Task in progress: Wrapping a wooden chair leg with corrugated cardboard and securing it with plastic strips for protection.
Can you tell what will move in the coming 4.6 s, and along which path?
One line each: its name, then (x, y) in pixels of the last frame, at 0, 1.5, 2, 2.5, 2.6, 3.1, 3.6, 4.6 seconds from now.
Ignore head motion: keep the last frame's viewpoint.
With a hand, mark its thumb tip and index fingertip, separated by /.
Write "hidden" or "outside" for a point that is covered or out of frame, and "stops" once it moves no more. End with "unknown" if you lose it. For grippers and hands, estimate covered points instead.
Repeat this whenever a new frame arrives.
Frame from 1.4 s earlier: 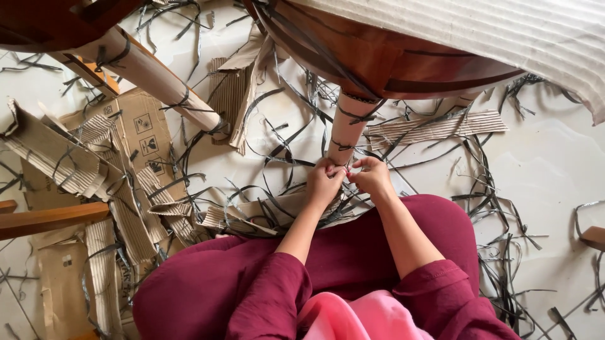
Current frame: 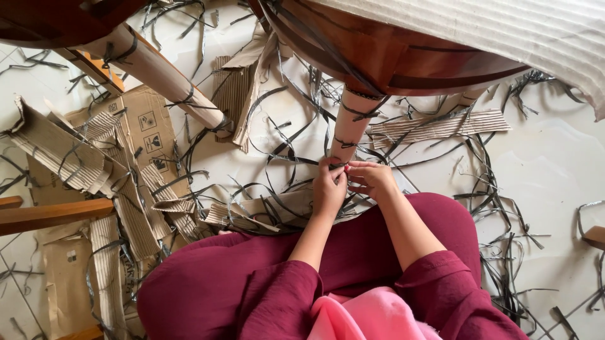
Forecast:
dark plastic tying strip: (342, 167) (340, 169) (344, 168) (348, 166) (348, 166) (345, 164) (343, 169) (324, 160)
left hand: (344, 172)/(336, 163) (339, 167)/(328, 165) (344, 170)/(340, 169) (346, 169)/(341, 167) (344, 169)/(340, 167) (339, 166)/(342, 170) (333, 185)/(332, 183) (296, 231)/(295, 223)
right hand: (347, 169)/(351, 163) (348, 167)/(351, 166) (348, 168)/(350, 166) (346, 169)/(350, 165) (346, 169)/(350, 165) (351, 165)/(351, 161) (362, 175)/(365, 171) (321, 183)/(320, 186)

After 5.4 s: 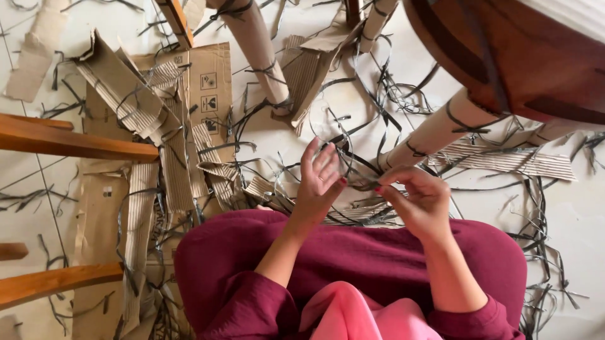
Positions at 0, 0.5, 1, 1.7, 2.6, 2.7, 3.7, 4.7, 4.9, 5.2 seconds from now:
long corrugated cardboard strip: hidden hidden hidden hidden hidden hidden (152, 276) (203, 222) (236, 234) (225, 236)
dark plastic tying strip: (367, 176) (401, 167) (387, 178) (333, 189) (274, 165) (272, 167) hidden hidden hidden hidden
left hand: (351, 178)/(322, 139) (374, 209)/(378, 182) (369, 210)/(373, 215) (235, 196)/(242, 196) (199, 298)/(201, 294) (202, 304)/(202, 297) (165, 319)/(160, 314) (144, 262)/(104, 272) (139, 250)/(99, 261) (122, 248)/(104, 249)
right hand: (379, 189)/(382, 181) (414, 156)/(416, 153) (387, 153)/(391, 163) (320, 198)/(324, 185) (271, 171)/(272, 164) (268, 177)/(268, 168) (167, 227)/(162, 227) (222, 203)/(223, 203) (253, 215)/(244, 212) (244, 215)/(233, 212)

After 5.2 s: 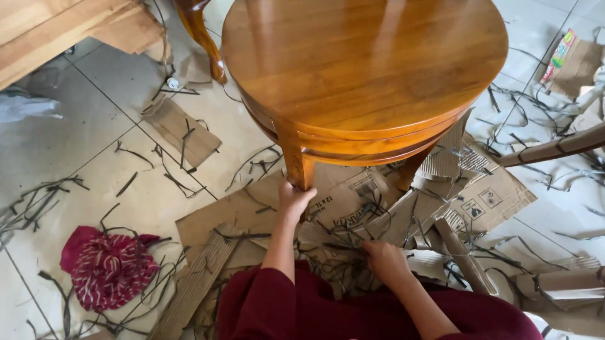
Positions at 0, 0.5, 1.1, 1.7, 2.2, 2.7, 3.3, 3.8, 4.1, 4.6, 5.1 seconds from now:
long corrugated cardboard strip: (344, 252) (363, 243) (370, 224) (304, 202) (305, 198) (351, 208) (358, 229) (355, 224) (349, 200) (355, 201) (351, 196)
dark plastic tying strip: hidden hidden (402, 240) (396, 237) (373, 234) (386, 217) (405, 210) (401, 229) (391, 238) (403, 219) (391, 197)
left hand: (312, 190)/(304, 181) (355, 199)/(346, 181) (363, 244)/(345, 213) (272, 189)/(255, 175) (313, 201)/(297, 183) (345, 213)/(343, 210) (338, 204)/(359, 200) (339, 199)/(353, 183) (337, 195)/(343, 171) (328, 206)/(340, 189) (344, 182)/(338, 175)
right hand: (372, 258)/(366, 246) (387, 250)/(381, 245) (401, 234)/(394, 227) (386, 245)/(391, 225) (368, 241)/(365, 230) (357, 210)/(365, 186) (379, 205)/(365, 197) (387, 207)/(363, 204) (381, 205)/(369, 194) (377, 196)/(374, 187) (362, 184)/(373, 179)

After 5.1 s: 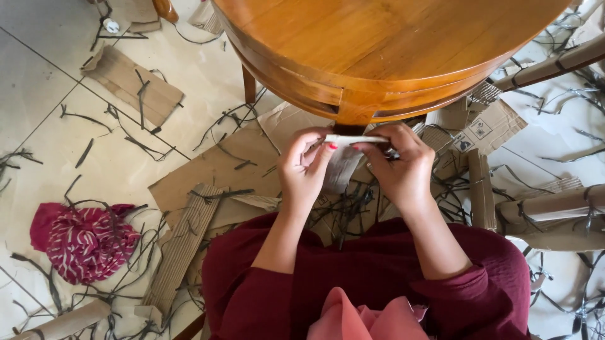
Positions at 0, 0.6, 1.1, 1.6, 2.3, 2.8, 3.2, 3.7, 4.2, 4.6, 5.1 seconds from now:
long corrugated cardboard strip: (346, 159) (347, 152) (351, 156) (372, 152) (395, 144) (395, 144) (395, 144) (395, 144) (406, 159) (433, 165) (453, 206)
dark plastic tying strip: (391, 154) (406, 148) (423, 138) (432, 157) (313, 128) (329, 146) (326, 153) (350, 179) (355, 188) (359, 194) hidden
left hand: (336, 142)/(329, 134) (335, 132)/(329, 128) (343, 139)/(321, 123) (361, 160)/(361, 165) (337, 143)/(365, 140) (357, 170)/(360, 140) (348, 166)/(364, 152) (343, 166)/(358, 157) (395, 198)/(382, 153) (359, 170)/(360, 164) (354, 194)/(350, 185)
right hand: (357, 142)/(370, 135) (373, 130)/(383, 130) (385, 144)/(401, 125) (421, 176)/(436, 148) (352, 180)/(352, 165) (347, 168)/(357, 162) (353, 174)/(363, 163) (371, 158)/(378, 163) (352, 195)/(371, 180) (334, 208)/(368, 172) (375, 192)/(382, 173)

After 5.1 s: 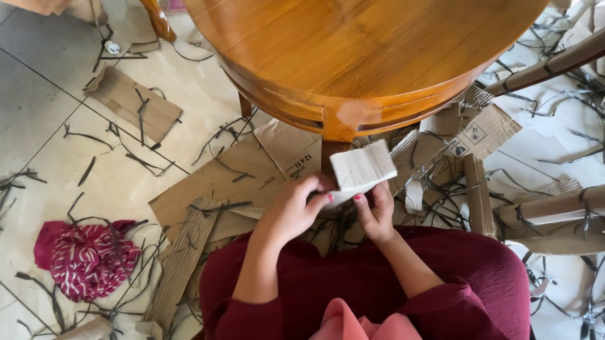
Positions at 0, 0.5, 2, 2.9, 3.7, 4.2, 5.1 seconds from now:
long corrugated cardboard strip: (357, 178) (334, 170) (307, 161) (331, 175) (332, 174) (335, 171) (397, 160)
dark plastic tying strip: hidden hidden (388, 150) (381, 150) (292, 150) (295, 157) (291, 150)
left hand: (330, 195)/(327, 188) (337, 164)/(333, 156) (330, 151)/(318, 149) (335, 166)/(287, 126) (324, 166)/(322, 156) (319, 180)/(321, 167) (339, 185)/(326, 169)
right hand: (355, 196)/(360, 178) (354, 181)/(364, 182) (397, 159)/(398, 154) (361, 144)/(367, 142) (369, 216)/(372, 165) (350, 179)/(362, 176) (361, 175)/(370, 165)

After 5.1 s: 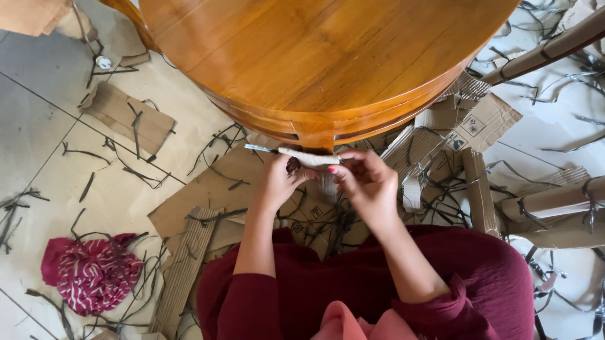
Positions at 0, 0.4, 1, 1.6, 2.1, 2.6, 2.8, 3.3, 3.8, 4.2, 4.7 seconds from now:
long corrugated cardboard strip: (316, 166) (308, 171) (312, 168) (311, 163) (306, 167) (304, 168) (300, 170) (302, 162) (302, 154) (304, 146) (304, 147)
dark plastic tying strip: (263, 149) (246, 150) (259, 157) (262, 170) (258, 175) (274, 175) (282, 186) (312, 186) (318, 158) (352, 141) (322, 174)
left hand: (319, 176)/(304, 162) (304, 177)/(290, 159) (311, 171)/(291, 157) (302, 165)/(286, 168) (290, 174)/(287, 174) (267, 194)/(274, 200) (276, 204)/(282, 206) (315, 197)/(313, 199) (301, 183)/(318, 159) (324, 171)/(337, 147) (317, 162)/(325, 160)
right hand: (333, 165)/(341, 153) (334, 171)/(336, 143) (347, 157)/(341, 152) (317, 161)/(340, 154) (308, 157)/(336, 154) (307, 158)/(334, 143) (300, 158)/(329, 143) (305, 157)/(332, 154) (336, 159)/(329, 157) (382, 154)/(367, 153) (331, 173)/(323, 163)

